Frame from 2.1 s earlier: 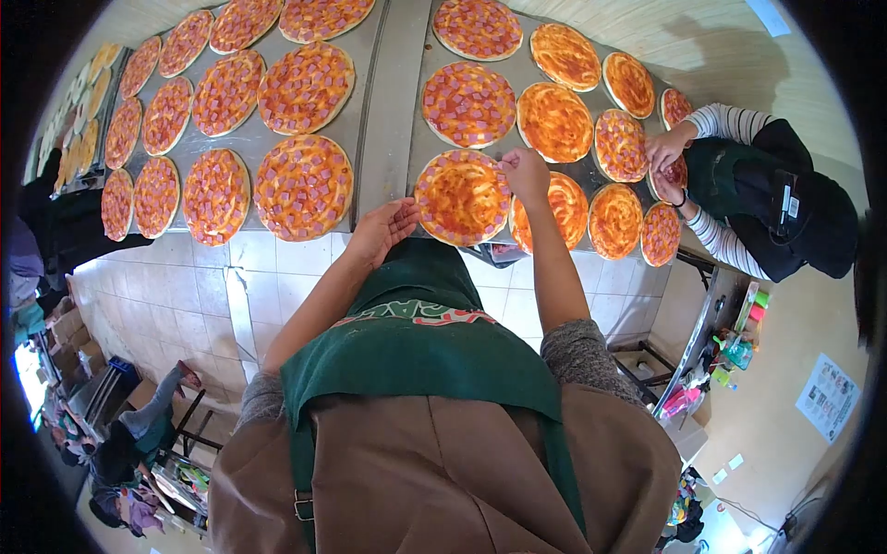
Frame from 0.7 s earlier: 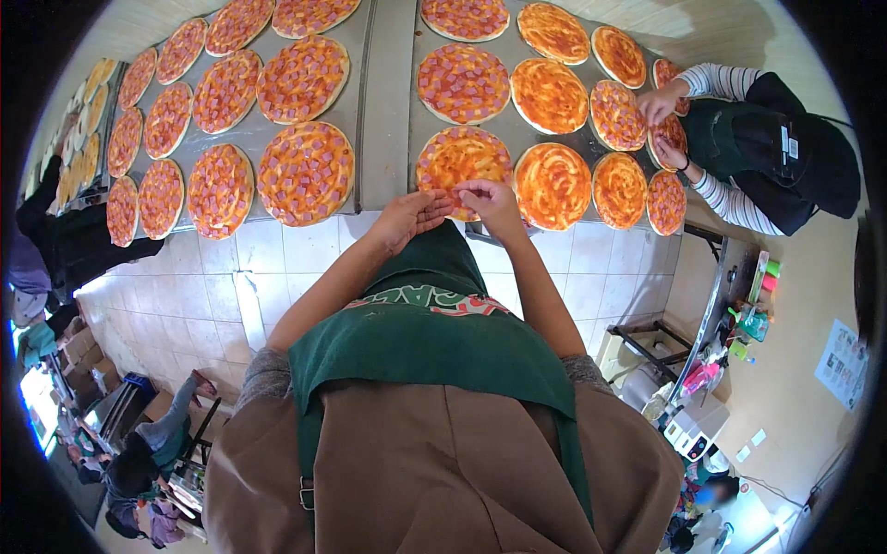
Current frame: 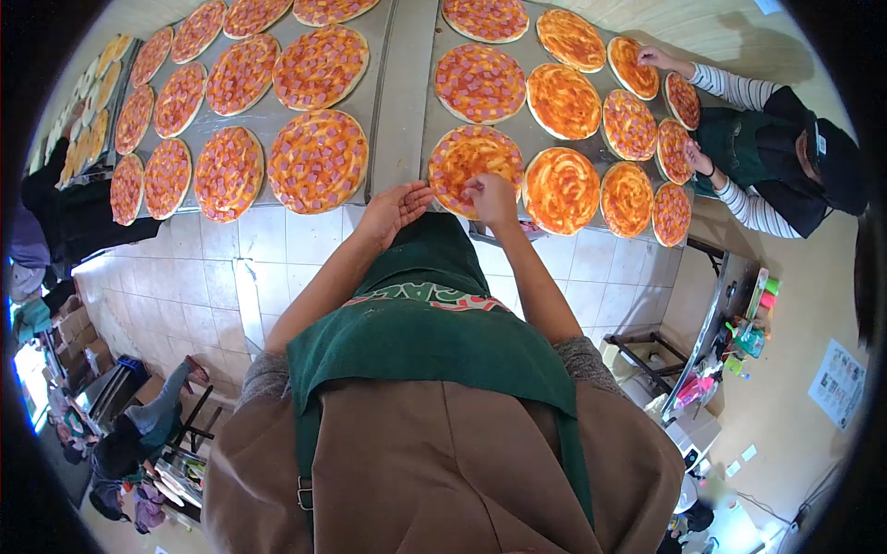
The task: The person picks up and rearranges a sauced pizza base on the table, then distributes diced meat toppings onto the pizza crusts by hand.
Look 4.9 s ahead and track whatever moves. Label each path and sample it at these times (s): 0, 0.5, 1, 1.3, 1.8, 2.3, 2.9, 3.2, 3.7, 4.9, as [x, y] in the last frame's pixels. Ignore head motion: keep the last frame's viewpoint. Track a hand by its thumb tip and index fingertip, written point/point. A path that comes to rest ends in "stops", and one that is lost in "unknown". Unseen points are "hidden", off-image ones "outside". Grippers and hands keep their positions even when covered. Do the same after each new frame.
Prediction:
left hand: [406, 184]/[423, 186] [401, 186]/[418, 187] [396, 182]/[419, 186] [386, 174]/[419, 182] [385, 168]/[417, 178] [371, 162]/[410, 173] [374, 157]/[410, 171] [383, 156]/[421, 170] [411, 163]/[441, 174] [441, 167]/[461, 177]
right hand: [471, 191]/[473, 187] [460, 183]/[462, 178] [457, 163]/[458, 159] [443, 164]/[446, 158] [459, 163]/[461, 162] [433, 170]/[433, 161] [478, 194]/[482, 195] [481, 197]/[487, 197] [514, 233]/[518, 237] [516, 211]/[522, 210]

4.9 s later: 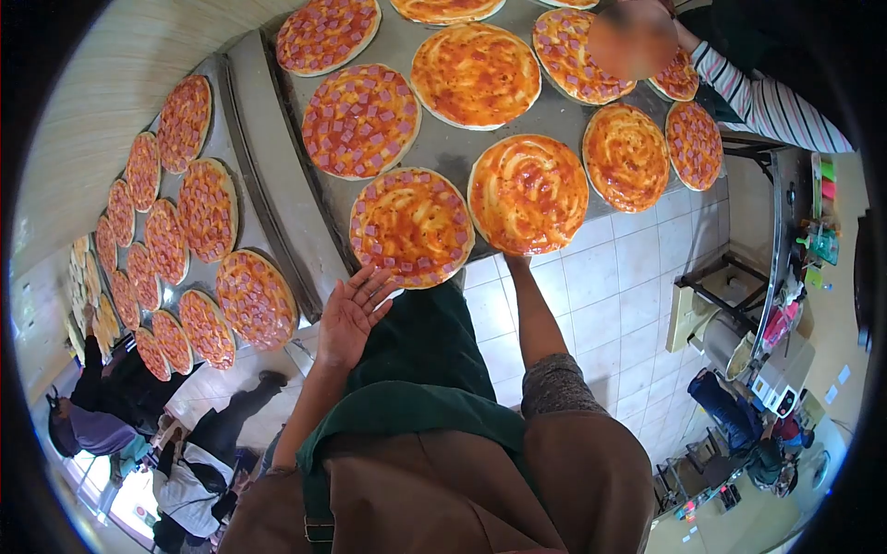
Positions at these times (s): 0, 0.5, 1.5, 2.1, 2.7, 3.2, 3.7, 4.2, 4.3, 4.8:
handful of diced pink meat: hidden hidden [301, 312] [331, 269] [318, 315] [311, 332] [318, 335] stops
left hand: [337, 281]/[373, 269] [408, 303]/[440, 305] [283, 271]/[293, 244] [305, 255]/[315, 234] [298, 304]/[308, 289] [290, 320]/[298, 303] [297, 326]/[305, 309] stops
right hand: [501, 224]/[508, 219] [521, 283]/[515, 312] [302, 319]/[298, 298] [339, 241]/[327, 229] [366, 240]/[358, 228] [425, 258]/[435, 254] [442, 250]/[451, 243] [443, 230]/[445, 227] stops

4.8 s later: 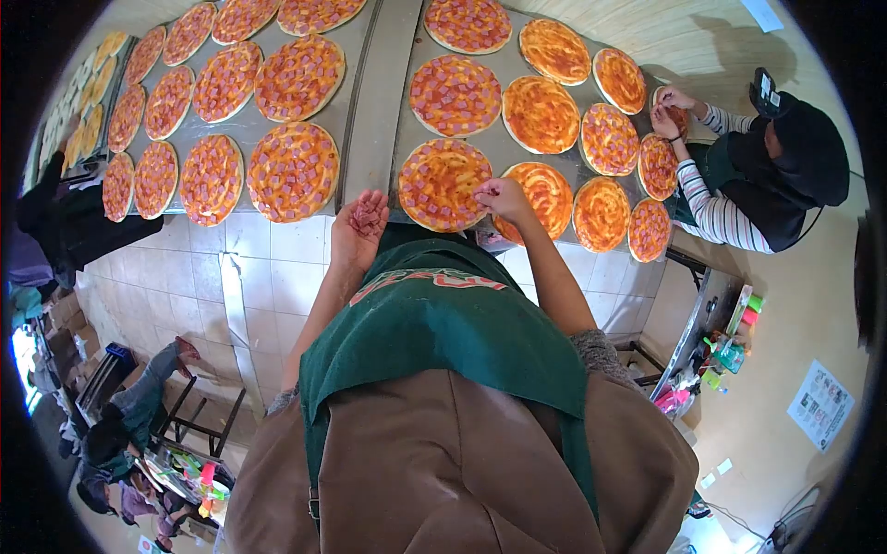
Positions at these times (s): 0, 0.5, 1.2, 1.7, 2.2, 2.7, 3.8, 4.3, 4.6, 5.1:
left hand: [354, 201]/[368, 193] [351, 204]/[366, 194] [352, 203]/[366, 194] [351, 202]/[364, 193] [351, 201]/[364, 192] [350, 200]/[363, 191] [343, 205]/[355, 194] [340, 209]/[351, 199] [340, 210]/[351, 201] [349, 210]/[364, 200]
right hand: [478, 197]/[476, 195] [476, 193]/[475, 191] [480, 183]/[481, 183] [480, 179]/[481, 176] [481, 155]/[484, 154] [467, 155]/[468, 158] [446, 156]/[450, 153] [437, 158]/[442, 154] [433, 166]/[432, 166] [435, 175]/[439, 167]

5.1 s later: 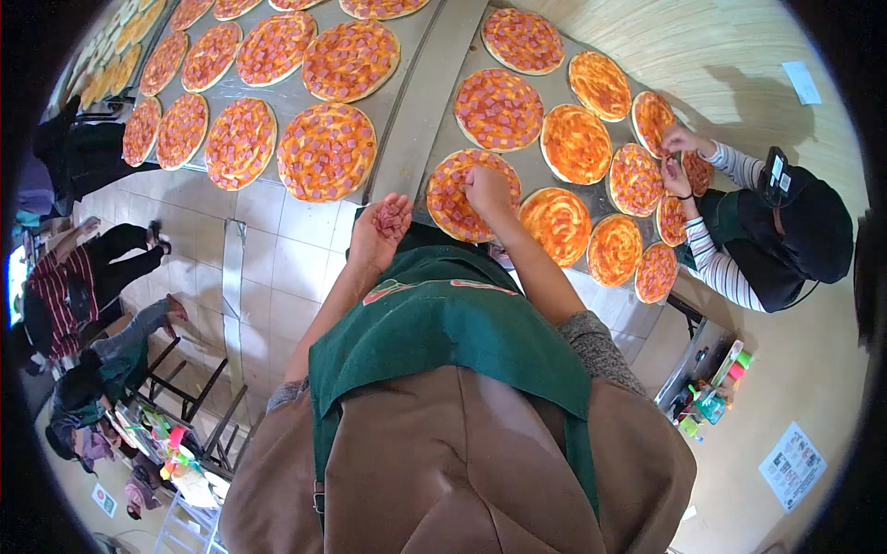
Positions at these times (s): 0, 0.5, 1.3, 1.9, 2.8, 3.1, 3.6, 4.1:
handful of diced pink meat: [389, 219] [415, 215] [429, 205] [390, 212] stops
left hand: [380, 202]/[396, 195] [410, 199]/[423, 202] [423, 189]/[441, 185] [383, 197]/[396, 193] stops
right hand: [467, 184]/[472, 177] [422, 214]/[422, 203] [470, 194]/[462, 189] [472, 204]/[472, 198] [476, 211]/[479, 205] [487, 206]/[492, 204] [490, 211]/[493, 205] [506, 193]/[507, 191]

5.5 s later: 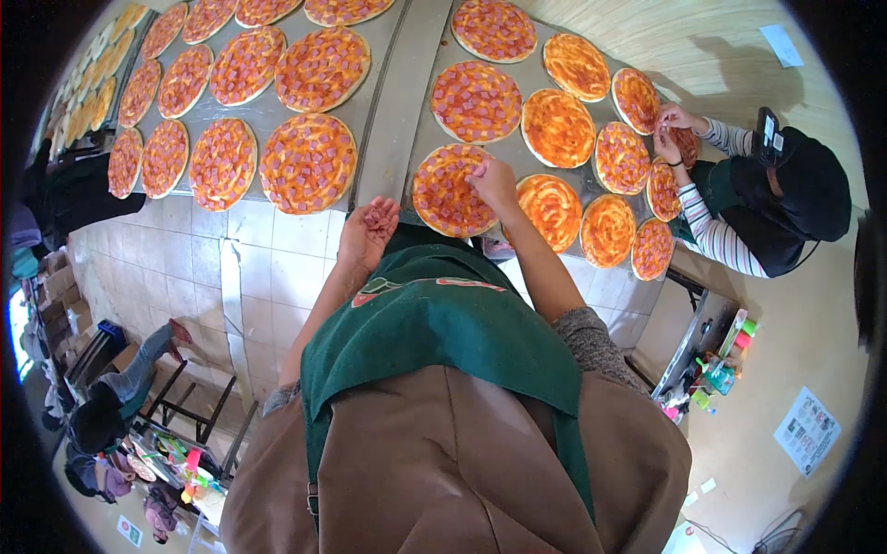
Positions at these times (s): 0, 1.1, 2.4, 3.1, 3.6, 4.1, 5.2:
handful of diced pink meat: [377, 219] [387, 223] [410, 222] [420, 223] [423, 233] [409, 232] [428, 233]
left hand: [368, 204]/[381, 199] [380, 210]/[396, 206] [403, 203]/[423, 198] [415, 203]/[431, 208] [424, 213]/[437, 215] [410, 209]/[421, 209] [433, 211]/[449, 220]
right hand: [468, 180]/[478, 178] [422, 195]/[426, 189] [454, 189]/[458, 185] [435, 217]/[429, 207] [441, 222]/[440, 215] [472, 186]/[474, 187] [450, 227]/[458, 217]

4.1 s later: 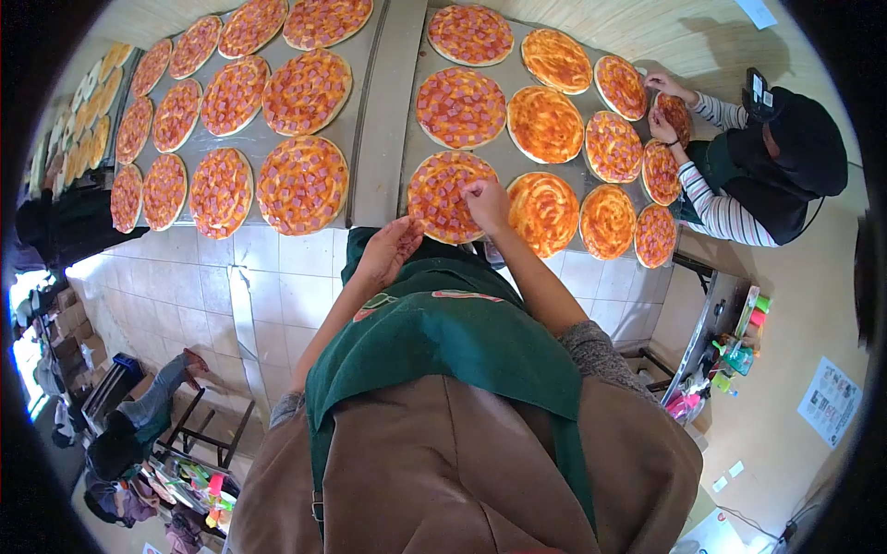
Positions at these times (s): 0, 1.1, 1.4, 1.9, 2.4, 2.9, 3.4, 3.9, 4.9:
handful of diced pink meat: [405, 242] [421, 241] [428, 254] [495, 252] [571, 260] [553, 214] [549, 218] [460, 225] [438, 228]
left hand: [403, 220]/[415, 219] [424, 219]/[441, 226] [427, 230]/[446, 236] [494, 226]/[512, 228] [560, 242]/[581, 237] [544, 193]/[560, 189] [544, 200]/[556, 197] [453, 210]/[462, 206] [426, 216]/[435, 210]
right hand: [464, 192]/[466, 192] [442, 233]/[449, 222] [453, 247]/[456, 240] [523, 268]/[520, 256] [589, 277]/[592, 259] [567, 210]/[566, 200] [566, 213]/[557, 211] [526, 191]/[530, 194] [515, 199]/[516, 198]

